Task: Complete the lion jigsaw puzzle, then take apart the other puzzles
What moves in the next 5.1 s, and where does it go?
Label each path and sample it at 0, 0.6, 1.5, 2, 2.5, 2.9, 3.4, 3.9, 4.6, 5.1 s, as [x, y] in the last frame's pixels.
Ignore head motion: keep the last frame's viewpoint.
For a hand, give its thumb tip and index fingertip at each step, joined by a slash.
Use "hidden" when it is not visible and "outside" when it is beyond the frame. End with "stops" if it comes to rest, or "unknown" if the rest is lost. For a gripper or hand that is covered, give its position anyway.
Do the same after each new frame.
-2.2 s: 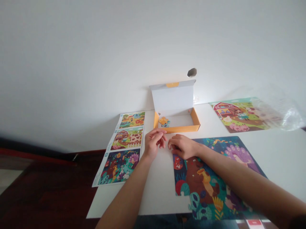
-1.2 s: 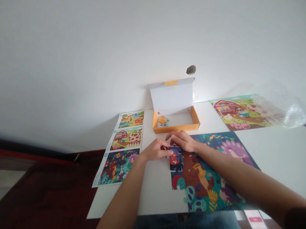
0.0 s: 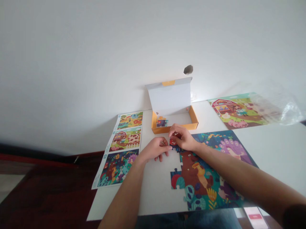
navy puzzle piece with red figure: [173, 141] [161, 123] [162, 121] hidden hidden hidden hidden hidden hidden hidden
red and teal puzzle piece: [177, 181] [177, 181] [165, 153] [156, 122] [161, 120] stops
navy edge piece with orange back: hidden [182, 139] [182, 139] [182, 139] [182, 139] [183, 137] [180, 124] [185, 120] stops
left hand: [173, 148]/[169, 149] [157, 129]/[159, 125] [157, 131]/[162, 134] [158, 128]/[159, 131] [165, 135]/[168, 132] [176, 149]/[179, 144] [176, 150]/[179, 143] [174, 145]/[176, 141] [174, 145]/[176, 141] [181, 157]/[181, 155]
right hand: [172, 138]/[170, 138] [169, 170]/[167, 159] [169, 150]/[167, 150] [184, 139]/[183, 136] [184, 142]/[182, 135] [185, 136]/[184, 136] [183, 120]/[183, 112] [185, 155]/[181, 144] [184, 153]/[181, 147] [184, 149]/[184, 148]

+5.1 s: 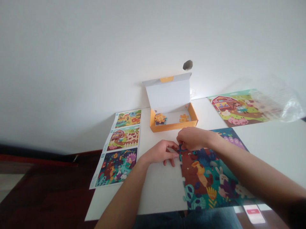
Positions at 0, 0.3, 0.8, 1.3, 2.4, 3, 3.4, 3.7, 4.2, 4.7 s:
dark forest animal jigsaw puzzle: [213, 167] [213, 167] [213, 167] [214, 169] [196, 172] stops
navy puzzle piece with leaf pattern: [181, 148] [181, 148] [174, 131] [160, 119] hidden hidden hidden hidden hidden hidden
navy puzzle piece with orange owl: [191, 140] [191, 140] [191, 140] [191, 140] [191, 140] [191, 140] [172, 137] [171, 134] [167, 122] [167, 122]
left hand: [180, 156]/[180, 153] [185, 158]/[183, 155] [175, 137]/[174, 143] [159, 127]/[162, 121] [166, 138]/[168, 141] [167, 137]/[167, 140] [170, 136]/[169, 136] [165, 132]/[167, 133] [167, 134]/[170, 126] [173, 139]/[179, 136]
right hand: [184, 147]/[183, 147] [185, 146]/[184, 147] [183, 128]/[180, 125] [203, 182]/[187, 151] [179, 147]/[177, 143] [178, 143]/[175, 131] [180, 144]/[175, 131] [181, 140]/[181, 129] [182, 138]/[181, 131] [188, 136]/[181, 132]

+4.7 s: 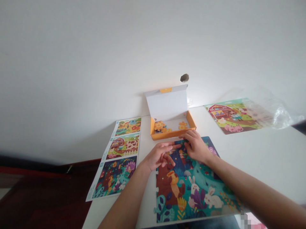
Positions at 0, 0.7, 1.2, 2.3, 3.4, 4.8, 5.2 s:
blue puzzle piece with orange back: hidden hidden hidden [182, 143] [181, 150] [165, 127] [162, 126]
left hand: [173, 147]/[178, 144] [170, 147]/[175, 145] [165, 143]/[171, 143] [179, 154]/[184, 150] [177, 153]/[179, 158] [162, 142]/[167, 131] [175, 156]/[175, 144]
right hand: [187, 144]/[181, 139] [188, 143]/[185, 141] [188, 144]/[186, 143] [186, 143]/[182, 143] [183, 151]/[182, 147] [184, 145]/[181, 140] [184, 148]/[181, 145]

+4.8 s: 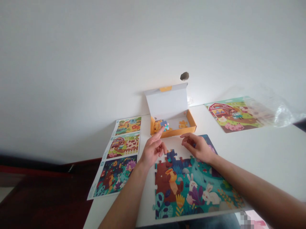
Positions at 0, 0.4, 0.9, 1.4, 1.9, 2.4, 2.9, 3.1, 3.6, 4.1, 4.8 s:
dark blue puzzle piece: [171, 155] [171, 155] [171, 155] [169, 151] [169, 149] [169, 149] [161, 128] [160, 125] hidden hidden hidden
bunch of teal and blue puzzle pieces: hidden hidden hidden hidden hidden hidden hidden hidden [170, 160] [171, 150] [176, 157]
left hand: [162, 140]/[167, 130] [175, 154]/[175, 143] [176, 162]/[173, 151] [175, 156]/[172, 151] [173, 150]/[173, 147] [171, 148]/[172, 148] [165, 139]/[162, 127] [167, 143]/[168, 134] [175, 164]/[173, 162] [171, 147]/[169, 148] [182, 162]/[178, 161]
right hand: [184, 144]/[182, 139] [184, 146]/[181, 143] [184, 146]/[181, 144] [185, 149]/[180, 145] [179, 158]/[179, 158] [179, 159]/[178, 158] [185, 160]/[175, 155] [186, 162]/[175, 155] [186, 162]/[175, 155] [187, 163]/[175, 148] [189, 162]/[175, 141]

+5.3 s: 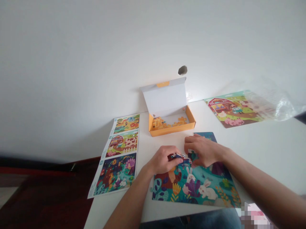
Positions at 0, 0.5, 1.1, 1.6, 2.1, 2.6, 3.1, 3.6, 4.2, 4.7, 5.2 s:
dark forest animal jigsaw puzzle: [193, 176] [200, 184] stops
bunch of teal and blue puzzle pieces: [176, 156] [177, 155] [177, 159] [180, 153] [177, 147] [176, 147] [176, 146] [175, 141] [175, 145] [154, 124] [163, 122]
teal puzzle piece: hidden hidden hidden hidden hidden hidden hidden [182, 156] [182, 156] [182, 156] [180, 146]
left hand: [183, 160]/[181, 160] [181, 158]/[181, 157] [182, 162]/[181, 162] [174, 146]/[171, 146] [169, 139]/[165, 141] [171, 139]/[167, 141] [171, 140]/[169, 140] [175, 144]/[174, 139] [177, 144]/[177, 143] [156, 131]/[155, 127] [169, 141]/[169, 130]
right hand: [194, 168]/[189, 155] [193, 158]/[187, 153] [193, 157]/[182, 152] [187, 150]/[181, 144] [186, 144]/[182, 136] [185, 148]/[179, 148] [183, 147]/[180, 147] [183, 144]/[180, 138] [181, 146]/[180, 135] [183, 163]/[181, 152] [182, 146]/[181, 144]

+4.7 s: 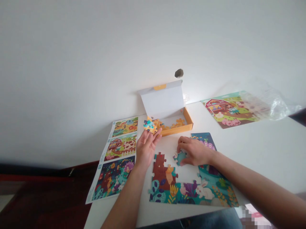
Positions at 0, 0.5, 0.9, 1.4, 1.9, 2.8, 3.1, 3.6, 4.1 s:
dark forest animal jigsaw puzzle: [198, 186] [198, 186] [198, 186] [198, 186] [191, 186] stops
bunch of teal and blue puzzle pieces: [152, 126] [161, 124] stops
teal puzzle piece: [180, 157] [178, 148] [176, 146] [159, 127] hidden hidden hidden hidden hidden
navy corner puzzle strip: [202, 137] [202, 137] [202, 137] [202, 137] [188, 140] [187, 140] [187, 139] [187, 139] [188, 141]
left hand: [154, 133]/[153, 129] [167, 143]/[167, 132] [174, 146]/[173, 148] [152, 134]/[152, 126] [183, 173]/[194, 164] [182, 159]/[184, 148] stops
right hand: [182, 164]/[179, 153] [180, 148]/[179, 145] [182, 144]/[183, 142] [207, 146]/[204, 133] [194, 149]/[192, 137] [187, 141]/[188, 141] [187, 140]/[187, 140] [187, 140]/[188, 140] [188, 142]/[188, 141]

